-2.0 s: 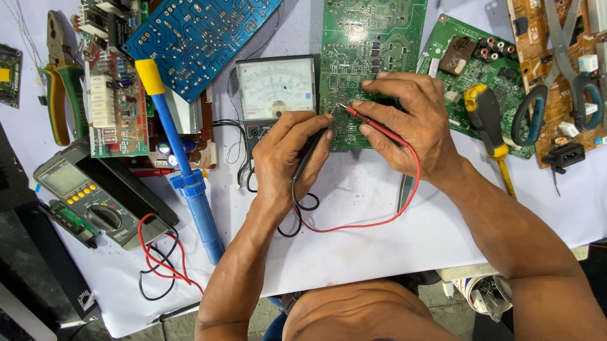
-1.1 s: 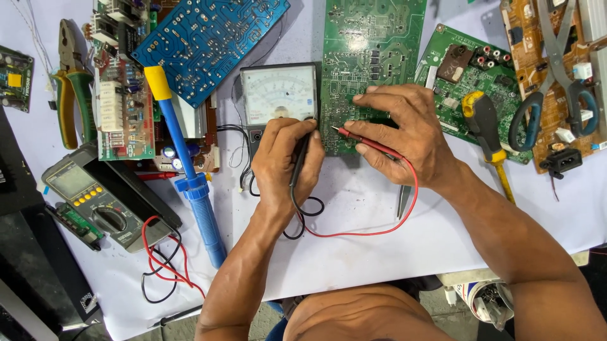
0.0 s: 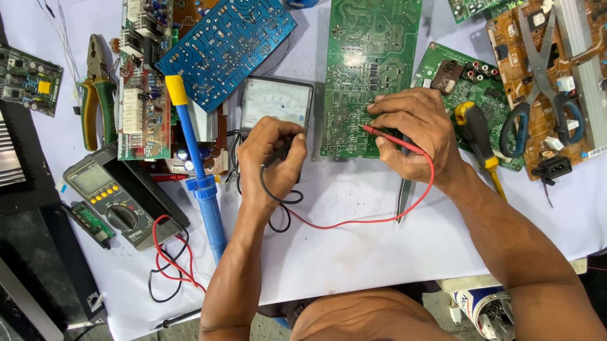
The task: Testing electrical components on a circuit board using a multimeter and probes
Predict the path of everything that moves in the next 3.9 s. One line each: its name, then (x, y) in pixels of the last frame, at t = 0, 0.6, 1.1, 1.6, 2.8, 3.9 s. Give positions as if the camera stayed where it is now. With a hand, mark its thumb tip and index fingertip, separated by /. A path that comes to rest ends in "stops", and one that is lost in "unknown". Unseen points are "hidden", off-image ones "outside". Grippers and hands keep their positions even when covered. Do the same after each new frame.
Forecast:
red test probe: (392, 139) (385, 134) (361, 152) (364, 153) (360, 156) (359, 158)
black test probe: (279, 153) (308, 166) (299, 154) (291, 149) (295, 151) (293, 153)
left hand: (299, 135)/(302, 133) (326, 150)/(328, 142) (317, 142)/(320, 132) (316, 142)/(318, 136) (320, 144)/(323, 138) (322, 146)/(323, 142)
right hand: (376, 138)/(373, 130) (372, 135)/(365, 121) (349, 151)/(344, 140) (352, 152)/(344, 141) (345, 154)/(340, 145) (345, 155)/(340, 148)

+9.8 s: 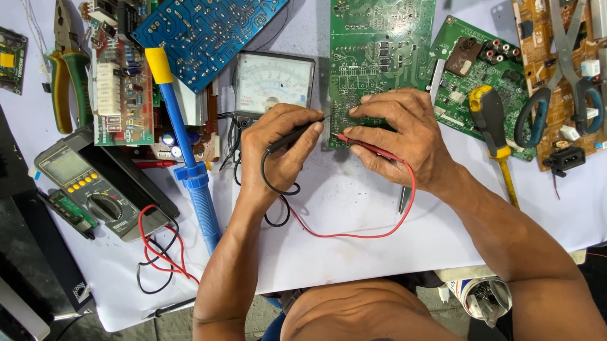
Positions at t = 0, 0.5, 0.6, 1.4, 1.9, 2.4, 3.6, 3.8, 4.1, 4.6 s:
red test probe: (366, 146) (366, 146) (365, 146) (366, 147) (366, 147) (362, 147) (363, 146) (363, 147) (363, 143) (374, 126)
right hand: (352, 144)/(348, 133) (352, 146)/(348, 135) (350, 146)/(346, 136) (351, 146)/(347, 136) (350, 146)/(346, 135) (347, 145)/(344, 135) (347, 144)/(342, 131) (348, 144)/(342, 132) (345, 139)/(345, 132) (357, 127)/(351, 112)

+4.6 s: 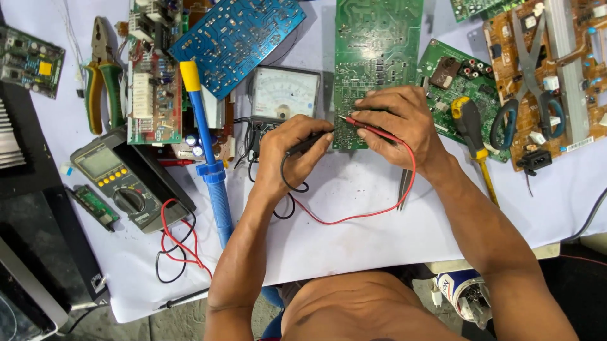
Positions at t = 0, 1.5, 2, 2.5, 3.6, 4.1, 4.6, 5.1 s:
black test probe: (305, 143) (317, 148) stops
right hand: (358, 130)/(352, 119) (353, 122)/(348, 113) (352, 124)/(348, 115) (354, 124)/(349, 116) (355, 124)/(349, 116) (351, 123)/(346, 115) stops

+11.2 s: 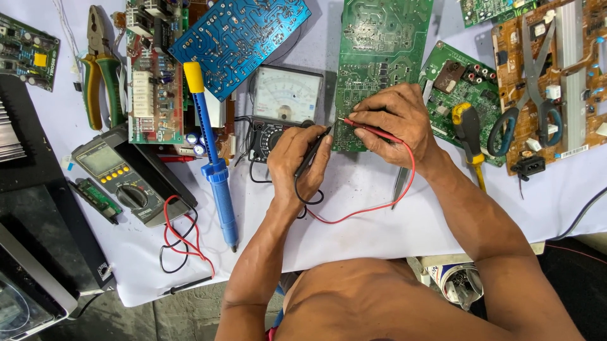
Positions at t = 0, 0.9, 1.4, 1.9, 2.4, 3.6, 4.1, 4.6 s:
red test probe: (369, 130) (369, 134) (368, 135) (373, 139) (388, 146) (380, 149) stops
black test probe: (311, 153) (308, 158) (307, 159) (308, 164) (310, 174) (302, 165) stops
left hand: (328, 135)/(324, 129) (327, 139)/(325, 138) (327, 142)/(325, 140) (329, 149)/(327, 142) (328, 156)/(325, 153) (326, 151)/(325, 144) stops
right hand: (355, 129)/(349, 119) (355, 135)/(349, 126) (355, 137)/(349, 128) (358, 139)/(353, 131) (370, 148)/(365, 140) (362, 151)/(357, 142) (362, 147)/(357, 138) (362, 146)/(358, 135)

